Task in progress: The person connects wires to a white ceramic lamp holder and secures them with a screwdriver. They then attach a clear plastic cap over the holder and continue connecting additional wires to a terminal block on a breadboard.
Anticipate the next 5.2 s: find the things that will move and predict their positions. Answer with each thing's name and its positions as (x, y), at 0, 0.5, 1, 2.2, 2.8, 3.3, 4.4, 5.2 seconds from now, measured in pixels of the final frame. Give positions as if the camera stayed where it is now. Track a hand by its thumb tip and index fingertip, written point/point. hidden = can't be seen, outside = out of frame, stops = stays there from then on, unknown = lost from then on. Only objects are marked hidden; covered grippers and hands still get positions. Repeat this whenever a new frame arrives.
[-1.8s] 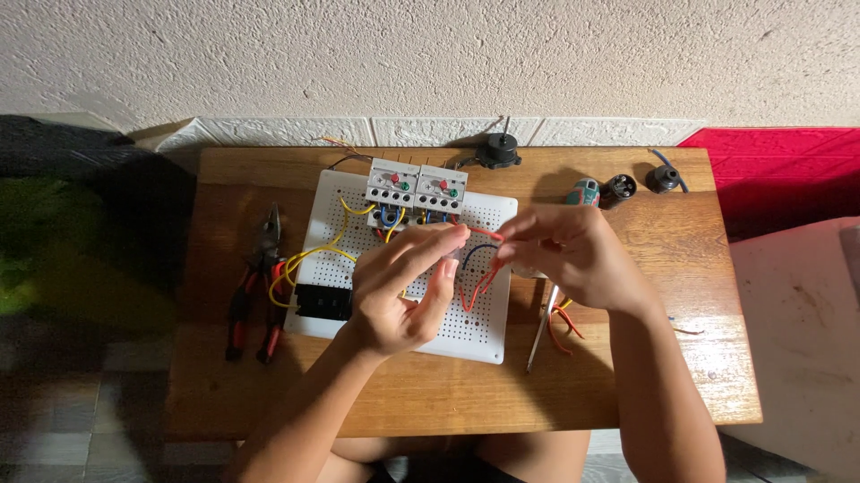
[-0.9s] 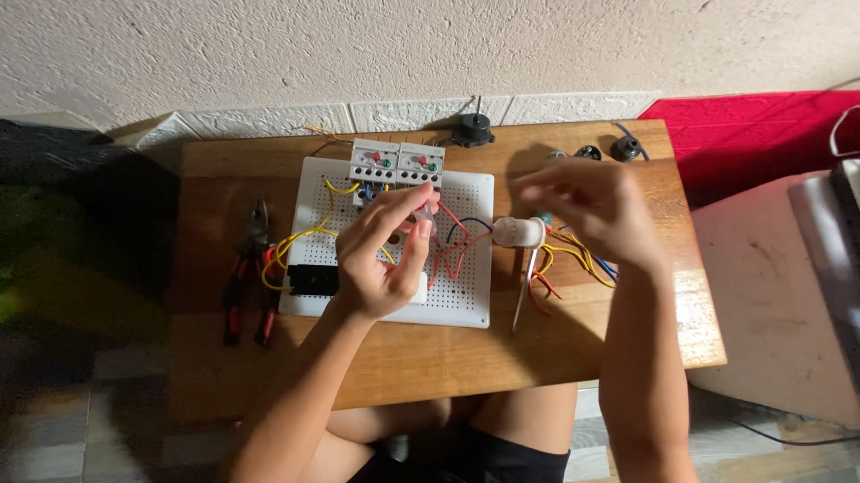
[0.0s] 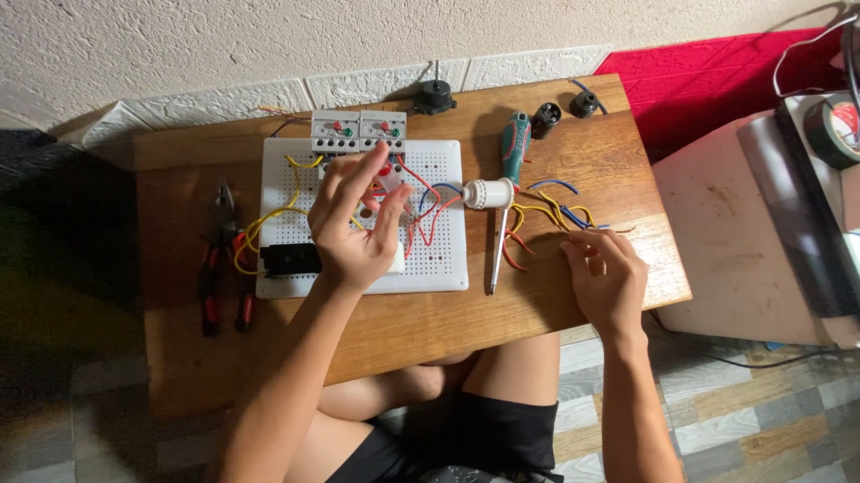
clear tester screwdriver with red cap: (394, 185) (352, 170) (366, 174) (373, 175) (362, 171) (359, 173) (358, 171) (370, 193)
short blue wire: (574, 219) (574, 219) (574, 219) (574, 219) (579, 207) (584, 197) (566, 205) (445, 149)
left hand: (404, 186)/(380, 147) (355, 168)/(315, 123) (368, 171)/(325, 126) (376, 176)/(332, 125) (365, 172)/(313, 122) (359, 171)/(302, 124) (361, 170)/(303, 122) (364, 173)/(384, 162)
right hand: (569, 243)/(571, 236) (565, 243)/(566, 237) (572, 250)/(568, 245) (586, 206)/(577, 199) (553, 203)/(548, 187) (584, 184)/(576, 173) (571, 193)/(576, 184) (435, 142)/(445, 123)

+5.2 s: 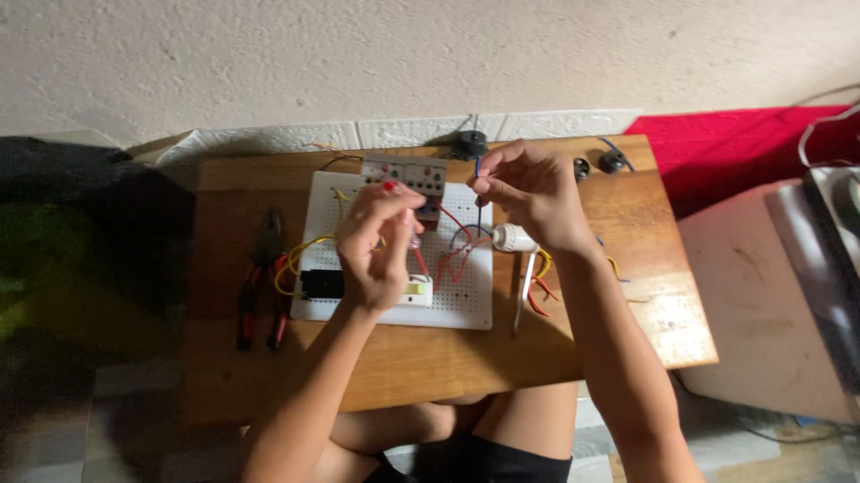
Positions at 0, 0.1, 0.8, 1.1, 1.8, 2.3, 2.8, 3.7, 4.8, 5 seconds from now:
clear tester screwdriver with red cap: (408, 231) (427, 237) (436, 247) (439, 252) (448, 270) (445, 262) (377, 210) (408, 204) (415, 207) (415, 207)
short blue wire: (478, 195) (466, 205) (454, 211) (452, 219) (459, 230) (442, 250) (473, 183) (454, 201) (456, 211) (458, 209)
left hand: (404, 212)/(424, 204) (420, 220)/(440, 211) (450, 234)/(458, 229) (451, 237)/(459, 236) (452, 252)/(458, 268) (440, 236)/(450, 252) (367, 201)/(363, 175) (425, 218)/(398, 176) (431, 223)/(408, 178) (431, 223)/(408, 179)
right hand: (470, 188)/(479, 172) (461, 191)/(473, 177) (452, 210)/(466, 199) (448, 213)/(461, 203) (448, 228)/(444, 199) (453, 219)/(440, 218) (466, 192)/(468, 186) (443, 216)/(440, 210) (451, 218)/(443, 209) (451, 217)/(444, 207)

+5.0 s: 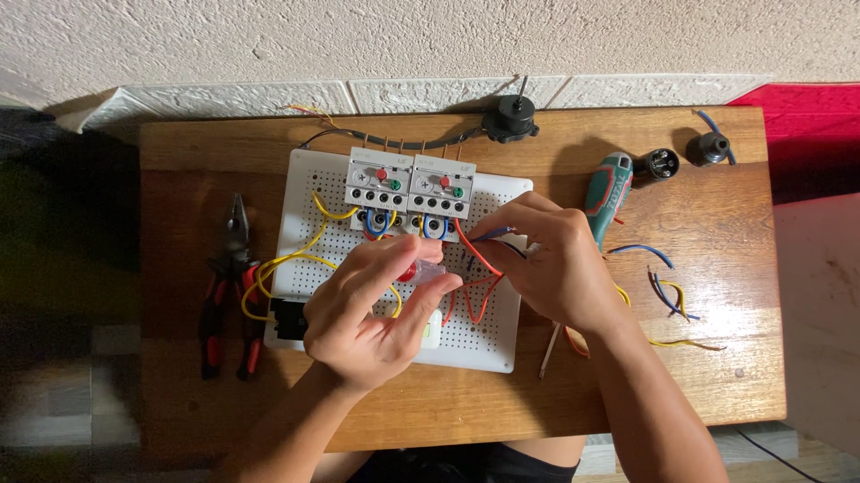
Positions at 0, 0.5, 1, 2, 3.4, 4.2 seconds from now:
clear tester screwdriver with red cap: (426, 272) (424, 270) (425, 271) (444, 282) (475, 284) (442, 302)
left hand: (448, 283)/(415, 241) (445, 281)/(414, 238) (445, 281)/(417, 240) (461, 288)/(443, 265) (478, 282)/(495, 263) (440, 300)/(458, 288)
right hand: (478, 244)/(470, 232) (479, 248)/(466, 233) (477, 256)/(461, 241) (467, 252)/(462, 250) (482, 260)/(470, 252) (476, 267)/(465, 258)

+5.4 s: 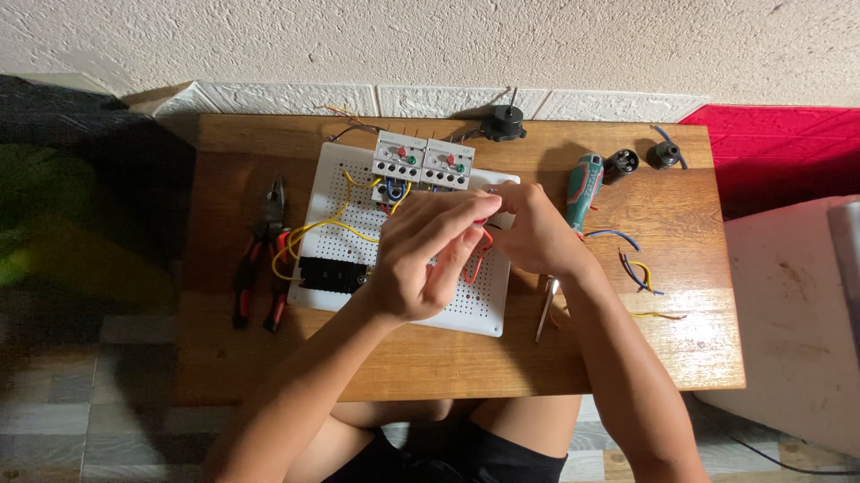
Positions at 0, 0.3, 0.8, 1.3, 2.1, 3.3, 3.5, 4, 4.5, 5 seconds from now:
clear tester screwdriver with red cap: hidden hidden (472, 223) (471, 215) hidden hidden (475, 206) (464, 206) hidden hidden
left hand: (470, 231)/(499, 204) (473, 235)/(488, 205) (476, 232)/(485, 207) (481, 229)/(491, 209) (478, 218)/(493, 191) (472, 217)/(496, 198) (469, 216)/(483, 190) (464, 211)/(485, 184) (477, 226)/(495, 206) (473, 221)/(492, 207)

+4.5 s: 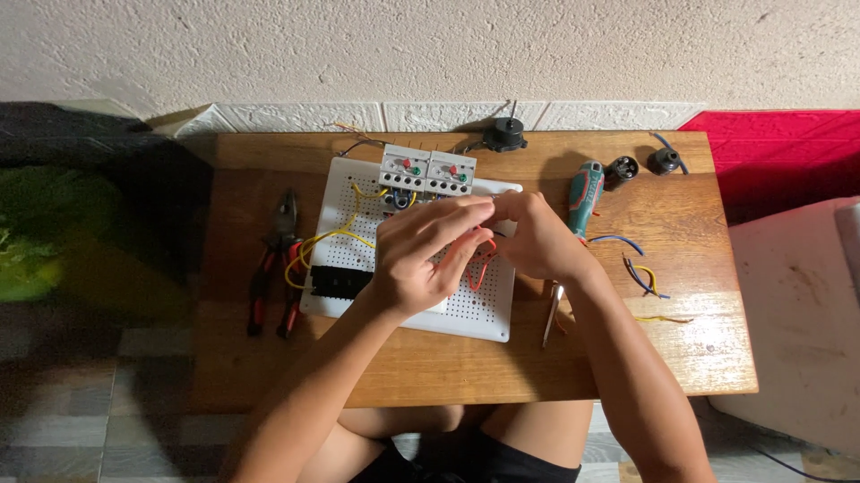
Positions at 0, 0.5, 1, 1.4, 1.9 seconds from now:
clear tester screwdriver with red cap: hidden hidden hidden (434, 302) (543, 367)
left hand: (480, 233)/(495, 213) (476, 228)/(493, 214) (475, 237)/(496, 222) (450, 305)/(445, 289) (527, 438)/(537, 433)
right hand: (485, 238)/(477, 229) (493, 234)/(481, 229) (484, 237)/(475, 230) (506, 222)/(496, 211) (634, 160)/(633, 149)

